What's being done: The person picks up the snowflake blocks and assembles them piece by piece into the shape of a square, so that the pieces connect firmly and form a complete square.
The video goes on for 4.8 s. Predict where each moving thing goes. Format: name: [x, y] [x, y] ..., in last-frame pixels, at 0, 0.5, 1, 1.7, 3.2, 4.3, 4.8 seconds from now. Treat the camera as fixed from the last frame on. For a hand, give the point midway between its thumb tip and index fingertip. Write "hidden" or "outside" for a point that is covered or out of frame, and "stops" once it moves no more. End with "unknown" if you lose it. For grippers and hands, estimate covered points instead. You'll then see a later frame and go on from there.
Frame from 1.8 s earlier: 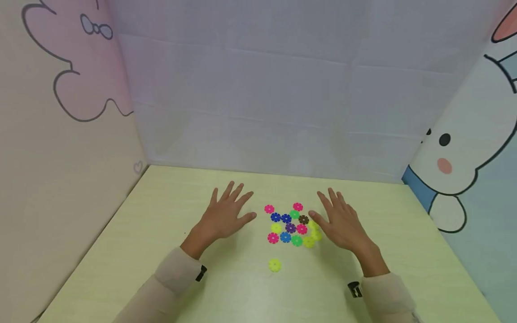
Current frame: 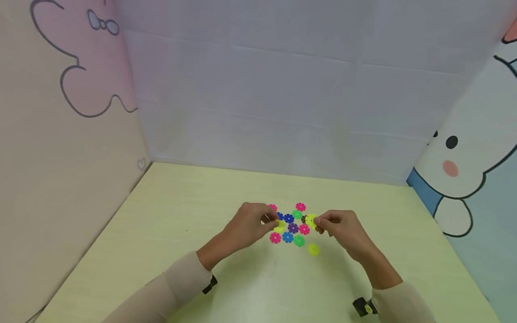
yellow snowflake block: [267, 219] [284, 223] [285, 225] [282, 229] [268, 231] [273, 234] [273, 235]
yellow snowflake block: [312, 221] [297, 224] [294, 226] [293, 231] [280, 231] [284, 235] [284, 237]
yellow snowflake block: [313, 249] [313, 249] [313, 249] hidden [310, 246] [295, 236] [293, 237]
left hand: [277, 227] [281, 225] [282, 229] [289, 232] [279, 235] [284, 238] [284, 240]
right hand: [313, 223] [299, 227] [297, 230] [294, 233] [311, 249] [298, 240] [296, 240]

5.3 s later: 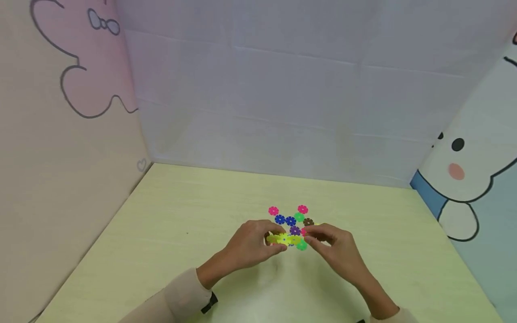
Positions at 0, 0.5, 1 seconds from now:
right hand: [303, 235] [318, 229] [319, 231]

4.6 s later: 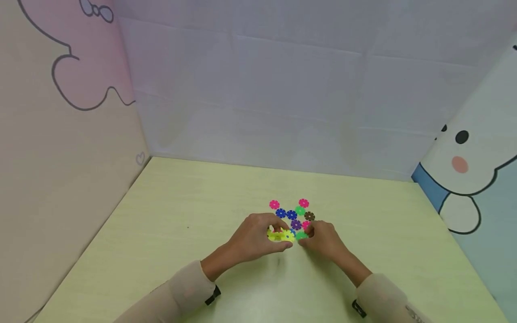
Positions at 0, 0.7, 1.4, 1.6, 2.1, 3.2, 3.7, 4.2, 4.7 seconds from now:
yellow snowflake block: hidden hidden hidden hidden hidden [278, 259] [281, 260] [279, 255] [285, 248]
yellow snowflake block: [271, 235] [268, 232] [270, 235] [270, 235] [273, 239] [282, 254] [284, 255] [281, 249] [287, 243]
yellow snowflake block: [279, 236] [277, 232] [279, 236] [279, 236] [280, 237] [285, 248] [287, 249] [284, 243] [287, 238]
green snowflake block: [301, 236] [305, 233] [304, 236] [303, 235] [300, 235] [292, 234] [294, 234] [288, 229] [289, 224]
brown snowflake block: [309, 216] [309, 216] [309, 216] [309, 216] [309, 216] [309, 216] [310, 214] [315, 216] [302, 226]
left hand: [288, 239] [288, 236] [292, 239] [292, 239] [293, 239] [288, 237] [288, 237] [284, 232] [284, 228]
right hand: [302, 240] [306, 237] [304, 240] [303, 240] [302, 238] [313, 207] [309, 215] [316, 219] [302, 227]

